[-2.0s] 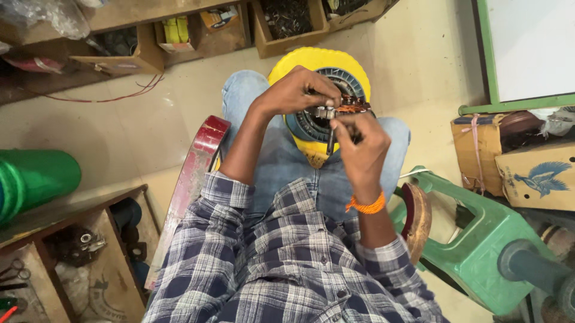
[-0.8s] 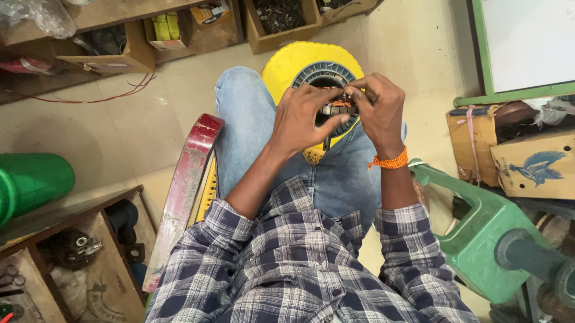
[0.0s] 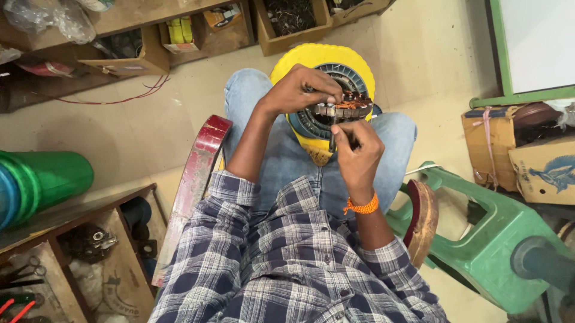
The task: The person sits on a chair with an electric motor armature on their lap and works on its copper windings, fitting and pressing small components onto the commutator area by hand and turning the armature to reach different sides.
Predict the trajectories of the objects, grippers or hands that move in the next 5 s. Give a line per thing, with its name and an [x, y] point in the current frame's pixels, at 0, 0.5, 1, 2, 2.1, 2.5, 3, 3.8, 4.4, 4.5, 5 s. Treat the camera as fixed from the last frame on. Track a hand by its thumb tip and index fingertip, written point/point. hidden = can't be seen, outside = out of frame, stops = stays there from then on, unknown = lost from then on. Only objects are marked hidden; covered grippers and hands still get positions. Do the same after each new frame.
left hand: [332, 103]/[338, 96] [344, 127]/[347, 101] [351, 125]/[348, 98] [350, 98]/[357, 91] [335, 103]/[343, 97] [333, 104]/[342, 95] [347, 124]/[353, 98] [340, 100]/[345, 92] [332, 102]/[339, 95] [332, 103]/[340, 95] [347, 125]/[347, 100]
right hand: [335, 129]/[339, 130] [364, 142]/[367, 141] [363, 96]/[367, 98] [357, 89]/[363, 85] [351, 105]/[356, 102] [337, 136]/[338, 140] [376, 124]/[376, 124] [347, 104]/[355, 104] [339, 129]/[340, 126] [333, 131]/[334, 129] [388, 129]/[389, 131]

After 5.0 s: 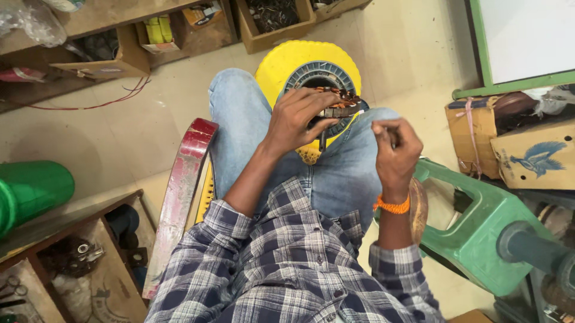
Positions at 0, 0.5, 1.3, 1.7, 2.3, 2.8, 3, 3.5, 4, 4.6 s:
left hand: [336, 123]/[335, 97] [344, 112]/[336, 86] [323, 107]/[329, 94] [332, 122]/[333, 93] [335, 97]/[338, 87] [315, 100]/[321, 93] [318, 107]/[320, 96] [334, 117]/[324, 97] [341, 88]/[346, 76] [321, 103]/[327, 97]
right hand: [376, 125]/[377, 127] [346, 82]/[349, 79] [322, 132]/[322, 133] [351, 116]/[356, 114] [341, 95]/[345, 93] [311, 135]/[314, 136] [335, 136]/[335, 134] [353, 83]/[359, 86] [336, 76]/[346, 74] [316, 134]/[320, 140]

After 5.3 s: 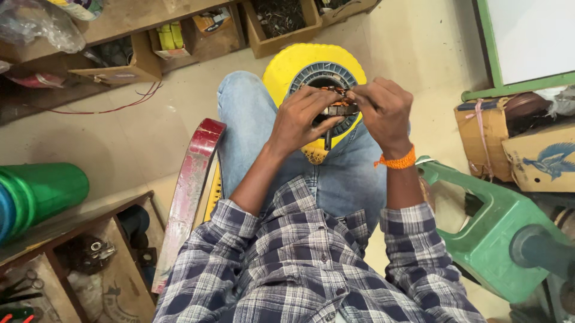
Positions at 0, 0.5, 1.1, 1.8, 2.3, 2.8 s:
left hand: [341, 120]/[338, 94] [337, 97]/[343, 90] [328, 120]/[333, 98] [341, 118]/[337, 84] [325, 101]/[331, 93] [336, 125]/[339, 97]
right hand: [351, 92]/[355, 90] [344, 87]/[353, 85] [336, 137]/[332, 135] [345, 85]/[349, 81] [336, 110]/[341, 109] [348, 138]/[347, 137]

